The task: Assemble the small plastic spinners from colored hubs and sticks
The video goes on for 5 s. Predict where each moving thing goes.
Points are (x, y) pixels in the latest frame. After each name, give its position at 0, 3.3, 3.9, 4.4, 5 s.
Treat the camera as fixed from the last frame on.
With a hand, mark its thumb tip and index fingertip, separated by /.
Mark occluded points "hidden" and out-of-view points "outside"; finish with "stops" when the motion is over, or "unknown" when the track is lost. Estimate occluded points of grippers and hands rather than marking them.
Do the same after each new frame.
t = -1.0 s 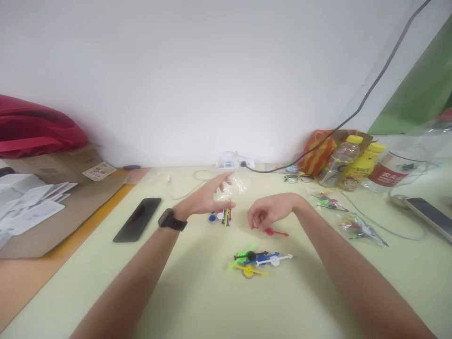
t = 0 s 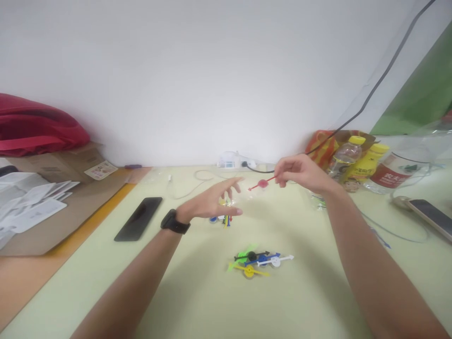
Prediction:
small clear plastic bag: (239, 196) (236, 184) (235, 188) (238, 195) (242, 196)
green plastic spinner: (242, 257) (242, 257) (243, 250) (266, 204) (247, 193)
left hand: (242, 213)/(247, 179) (238, 198)/(241, 172) (237, 204)/(241, 178) (238, 213)/(243, 183) (245, 212)/(251, 182)

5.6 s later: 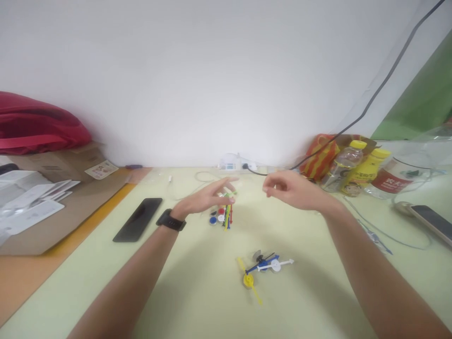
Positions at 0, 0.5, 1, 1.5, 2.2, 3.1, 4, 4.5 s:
small clear plastic bag: (235, 190) (235, 190) (234, 197) (241, 204) (240, 204) (244, 201) (246, 203) (240, 187)
green plastic spinner: (229, 195) (228, 196) (225, 200) (230, 205) (233, 203) (238, 203) (244, 208) (236, 189)
black plastic spinner: (259, 258) (257, 260) (265, 207) (269, 176) (267, 192) (247, 190) (242, 200) (229, 185)
left hand: (236, 200)/(242, 179) (235, 201)/(241, 180) (236, 210)/(244, 185) (241, 223)/(251, 189) (245, 221)/(254, 186) (251, 216)/(260, 183) (244, 187)/(258, 186) (246, 192)/(246, 187)
right hand: (266, 192)/(268, 197) (262, 270)/(257, 264) (275, 212)/(270, 218) (277, 177)/(279, 187) (270, 189)/(269, 194) (260, 185)/(258, 188) (266, 186)/(264, 191) (273, 193)/(271, 195)

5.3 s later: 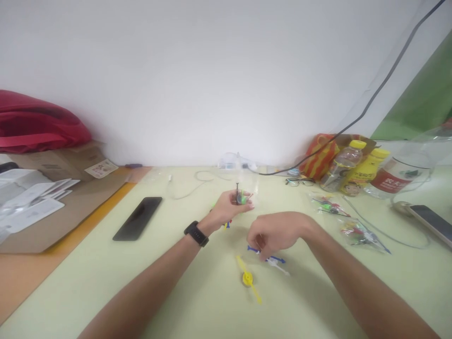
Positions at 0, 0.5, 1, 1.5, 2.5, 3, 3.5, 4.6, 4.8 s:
small clear plastic bag: (245, 189) (255, 207) (257, 207) (256, 206) (258, 209) (259, 210) stops
green plastic spinner: (243, 200) (255, 216) (255, 214) (257, 213) hidden hidden hidden hidden hidden
black plastic spinner: (238, 197) (250, 214) (252, 215) hidden hidden hidden hidden hidden hidden
blue and white spinner pair: (269, 259) (280, 172) (268, 180) (255, 206) (259, 211) (261, 214) stops
yellow plastic spinner: (248, 279) (248, 279) (248, 279) (248, 279) (264, 210) (273, 171) hidden (267, 201) (269, 204)
left hand: (256, 208)/(252, 196) (267, 227)/(264, 216) (268, 226)/(263, 218) (267, 224)/(263, 211) (267, 222)/(264, 214) (268, 224)/(267, 218) stops
right hand: (264, 262)/(266, 256) (283, 168)/(290, 172) (264, 187)/(269, 189) (267, 189)/(269, 195) (251, 284)/(242, 282) (269, 181)/(268, 179) unknown

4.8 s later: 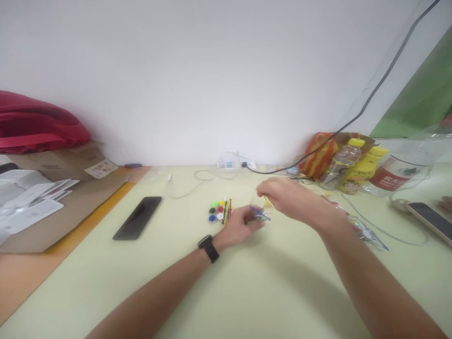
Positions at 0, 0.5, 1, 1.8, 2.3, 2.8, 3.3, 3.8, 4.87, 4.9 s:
small clear plastic bag: (261, 209) (261, 211) (259, 213) (253, 211) (248, 228) (246, 231) (246, 236) (249, 241) (251, 244) (251, 244)
red plastic spinner: hidden hidden hidden hidden (241, 246) (240, 249) (241, 253) (245, 257) stops
green plastic spinner: hidden hidden hidden hidden (248, 242) (246, 245) (247, 250) (251, 253) stops
blue and white spinner pair: (260, 214) (260, 213) (257, 216) (249, 218) (246, 233) (244, 236) (245, 240) (248, 241) stops
yellow plastic spinner: (268, 202) (267, 210) (267, 214) (257, 217) (254, 232) (253, 235) (253, 238) (256, 241) stops
left hand: (267, 224)/(266, 215) (268, 223)/(266, 218) (265, 224)/(267, 216) (257, 204)/(255, 211) (251, 220)/(246, 223) (249, 221)/(246, 222) (250, 222)/(245, 222) (247, 221)/(245, 217) (246, 229)/(246, 215) (246, 229)/(246, 215)
right hand: (274, 195)/(264, 201) (262, 197)/(270, 208) (260, 225)/(256, 218) (285, 185)/(281, 190) (287, 216)/(279, 213) (298, 220)/(292, 215) (270, 235)/(256, 220) (262, 222)/(262, 222) (266, 218)/(264, 221) (267, 218)/(264, 220)

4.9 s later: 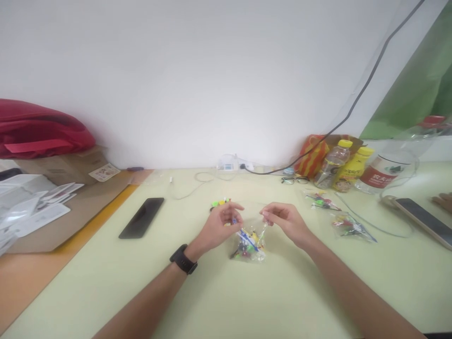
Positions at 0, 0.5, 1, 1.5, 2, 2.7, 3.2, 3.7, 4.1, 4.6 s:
left hand: (245, 225)/(244, 212) (244, 218)/(242, 218) (236, 215)/(240, 214) (242, 216)/(239, 207) (247, 218)/(248, 217) (240, 210)/(245, 215) (245, 215)/(246, 216) (243, 214)/(243, 215) (240, 215)/(240, 211) (240, 217)/(241, 214)

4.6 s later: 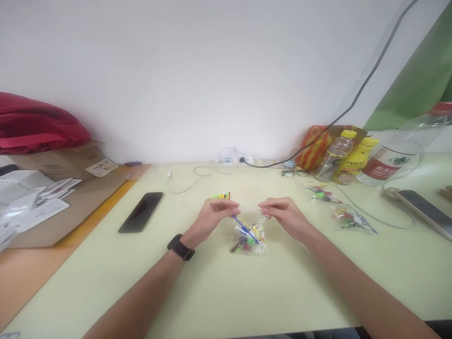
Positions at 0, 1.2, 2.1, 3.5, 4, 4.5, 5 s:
red plastic spinner: (246, 246) (244, 243) (247, 243) (250, 239) (250, 234) (251, 236) (249, 244)
green plastic spinner: (251, 242) (247, 238) (252, 238) (254, 232) (254, 229) (254, 232) (253, 241)
black plastic spinner: (242, 241) (238, 237) (242, 238) (245, 234) (244, 230) (245, 232) (244, 240)
yellow plastic spinner: (255, 230) (253, 227) (255, 225) (256, 221) (255, 219) (256, 221) (259, 232)
left hand: (239, 210)/(239, 207) (239, 210)/(237, 208) (239, 211)/(239, 209) (239, 211)/(238, 213) (238, 211)/(238, 211) (243, 215)/(240, 208) (251, 219)/(251, 221)
right hand: (262, 212)/(258, 207) (261, 212)/(261, 207) (263, 207)/(260, 205) (264, 207)/(257, 210) (259, 208)/(259, 210) (262, 208)/(260, 204) (253, 220)/(253, 225)

